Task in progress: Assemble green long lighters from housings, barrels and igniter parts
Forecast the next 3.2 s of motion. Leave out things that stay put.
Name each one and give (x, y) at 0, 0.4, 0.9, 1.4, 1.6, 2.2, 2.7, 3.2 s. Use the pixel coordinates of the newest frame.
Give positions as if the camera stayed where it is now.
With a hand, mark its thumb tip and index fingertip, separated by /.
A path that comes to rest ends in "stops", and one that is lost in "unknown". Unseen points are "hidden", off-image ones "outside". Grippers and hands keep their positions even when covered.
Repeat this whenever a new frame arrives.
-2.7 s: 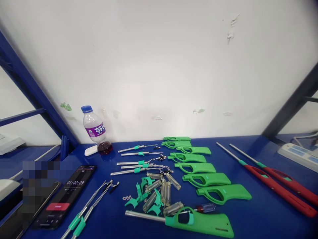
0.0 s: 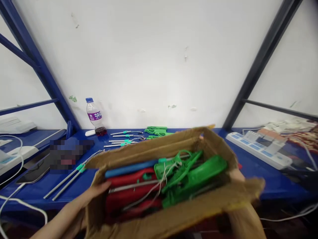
open cardboard box: hidden (137, 142) (141, 142) (144, 143) stops
bunch of one blue and two red long lighters: hidden (119, 138) (122, 137) (124, 136) (125, 135) (124, 136) (125, 134) (125, 139)

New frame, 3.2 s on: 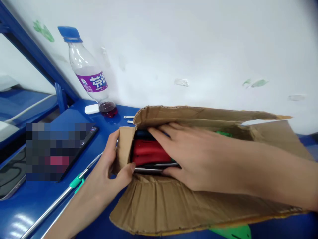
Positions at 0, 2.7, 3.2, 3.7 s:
open cardboard box: (204, 169) (195, 158) hidden hidden
right hand: (164, 169)/(151, 136) (173, 140)/(140, 125) (175, 140)/(140, 127) (171, 136)/(142, 127)

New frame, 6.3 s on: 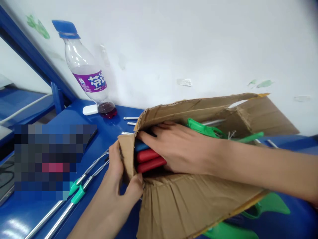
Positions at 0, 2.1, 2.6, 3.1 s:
open cardboard box: (194, 163) hidden hidden (186, 155)
bunch of one blue and two red long lighters: (153, 155) (253, 107) (190, 137) (162, 151)
right hand: (163, 150)/(140, 139) (191, 126)/(161, 87) unknown

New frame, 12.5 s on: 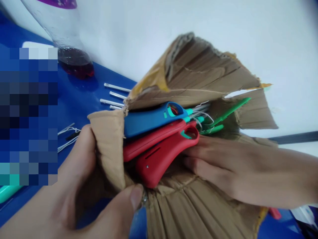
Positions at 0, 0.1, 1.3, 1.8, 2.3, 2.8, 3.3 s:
open cardboard box: hidden hidden hidden hidden (195, 161) (194, 162) (200, 171)

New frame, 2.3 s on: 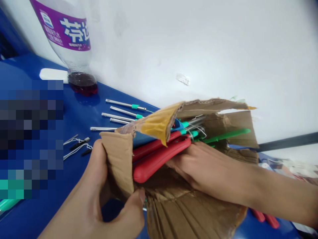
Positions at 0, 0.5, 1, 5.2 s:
open cardboard box: (179, 163) (179, 164) (182, 171) hidden
left hand: (144, 196)/(121, 129) (150, 183)/(118, 132) (152, 180)/(131, 138) unknown
right hand: (178, 167)/(176, 174) (178, 168)/(173, 172) (177, 162)/(173, 167) unknown

